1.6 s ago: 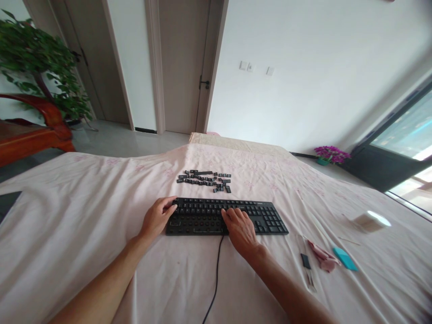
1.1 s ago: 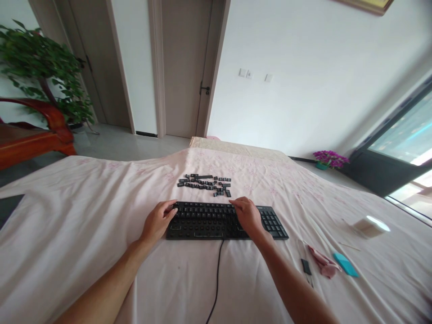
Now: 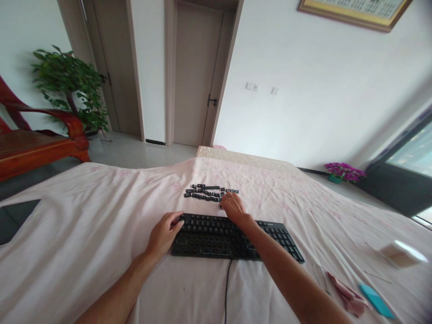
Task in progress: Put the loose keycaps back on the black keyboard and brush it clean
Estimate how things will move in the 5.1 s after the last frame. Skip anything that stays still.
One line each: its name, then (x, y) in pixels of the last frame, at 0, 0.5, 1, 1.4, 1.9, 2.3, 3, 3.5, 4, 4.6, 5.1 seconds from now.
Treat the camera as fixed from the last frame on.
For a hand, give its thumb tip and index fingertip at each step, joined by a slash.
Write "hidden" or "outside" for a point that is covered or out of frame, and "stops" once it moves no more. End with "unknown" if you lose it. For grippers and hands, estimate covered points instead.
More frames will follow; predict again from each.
small black keycap: (221, 206) (237, 215) (238, 231) (237, 231) (238, 232) hidden hidden hidden hidden hidden hidden
small black keycap: (228, 206) (228, 206) (228, 206) (228, 206) (228, 206) (228, 206) (228, 206) (227, 206) (234, 208) (247, 234) (247, 234)
right hand: (223, 206)/(223, 209) (237, 216)/(235, 213) (239, 234)/(236, 231) (238, 234)/(236, 234) (246, 242)/(235, 229) (247, 219)/(238, 210) (227, 206)/(228, 208) (227, 205)/(227, 208) (234, 208)/(232, 205) (245, 234)/(241, 231) (244, 235)/(242, 237)

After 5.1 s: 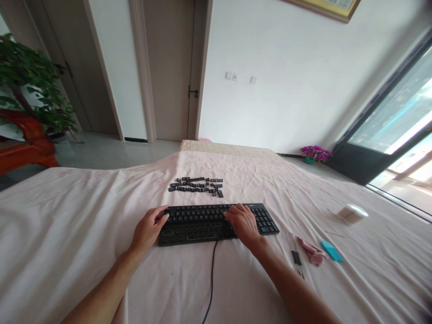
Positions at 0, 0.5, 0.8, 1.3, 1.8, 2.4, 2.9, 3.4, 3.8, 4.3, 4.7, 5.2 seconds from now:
small black keycap: (215, 193) (215, 193) (215, 193) (215, 193) (213, 192) (215, 193) (233, 214) stops
right hand: (226, 218)/(225, 220) (233, 225)/(224, 216) (229, 199)/(223, 196) (216, 195)/(216, 196) (215, 192)/(215, 194) (217, 196)/(216, 194) (233, 215)/(233, 217) (232, 216)/(235, 220) (232, 217)/(234, 221) (233, 216)/(234, 220) (234, 216)/(232, 217) (231, 216)/(230, 217)

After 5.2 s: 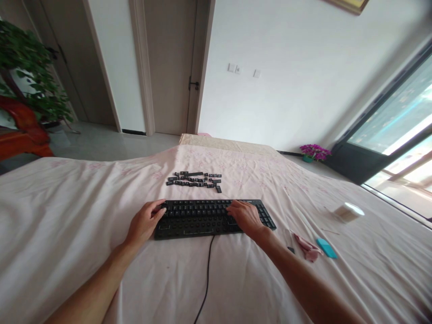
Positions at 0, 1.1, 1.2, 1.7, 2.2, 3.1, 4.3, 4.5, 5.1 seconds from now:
large black keycap: (218, 189) (218, 189) (218, 189) (219, 188) (240, 207) (237, 213) (243, 217) (239, 214) (243, 214)
right hand: (229, 212)/(228, 213) (229, 192)/(225, 187) (225, 192)/(221, 185) (222, 192)/(219, 190) (243, 210)/(237, 204) (239, 218)/(237, 216) (251, 219)/(238, 210) (243, 221)/(233, 214) (254, 217)/(241, 206)

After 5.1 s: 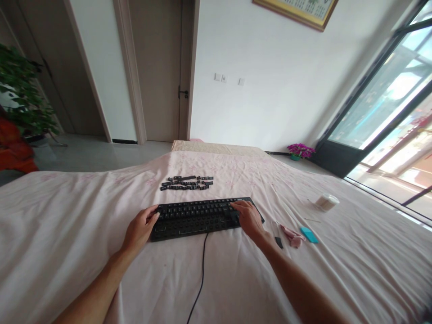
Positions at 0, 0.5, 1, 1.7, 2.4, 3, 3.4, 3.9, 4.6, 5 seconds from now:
wide black keycap: (163, 189) (163, 189) (163, 189) (162, 188) (153, 202) (157, 206) (159, 215) (159, 215) (159, 215) hidden
left hand: (158, 214)/(158, 207) (158, 209)/(157, 203) (153, 208)/(156, 202) (152, 207)/(155, 200) (145, 198)/(148, 196) (153, 202)/(153, 205) (149, 204)/(152, 205) (153, 208)/(155, 208) (156, 217)/(158, 209) (148, 203)/(151, 204)
right hand: (243, 212)/(231, 203) (253, 201)/(253, 194) (226, 190)/(223, 188) (163, 184)/(163, 187) (154, 199)/(152, 199) (163, 206)/(157, 204) (161, 216)/(160, 217) (161, 217)/(163, 220) (164, 221)/(162, 225) (177, 193)/(174, 193)

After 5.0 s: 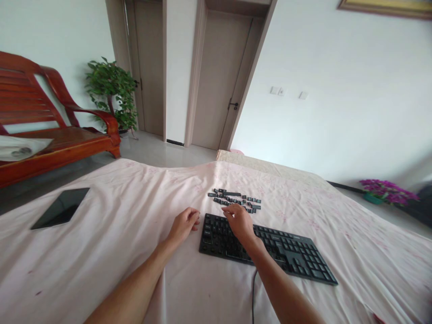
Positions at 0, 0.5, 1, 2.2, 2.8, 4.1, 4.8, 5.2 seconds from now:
small black keycap: (215, 200) (215, 200) (214, 199) (217, 218) (214, 232) stops
left hand: (200, 214)/(200, 215) (201, 219)/(203, 217) (200, 220)/(203, 217) (200, 222)/(203, 219) stops
right hand: (227, 212)/(223, 210) (218, 195)/(218, 199) (215, 198)/(214, 201) (218, 218)/(215, 214) (218, 236)/(214, 231) (218, 236)/(214, 236) (219, 238)/(211, 235) (220, 242)/(213, 238)

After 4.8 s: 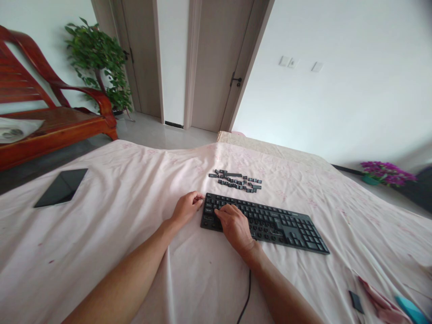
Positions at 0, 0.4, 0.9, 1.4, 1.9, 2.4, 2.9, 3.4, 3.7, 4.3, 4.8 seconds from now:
small black keycap: (219, 182) (219, 182) (219, 182) (219, 182) (215, 181) (212, 185) (220, 204) (221, 211) stops
right hand: (220, 214)/(212, 212) (221, 219)/(214, 215) (230, 189)/(224, 186) (221, 179)/(221, 182) (216, 182)/(214, 181) (213, 186)/(211, 185) (222, 204)/(219, 201) (224, 214)/(219, 214) stops

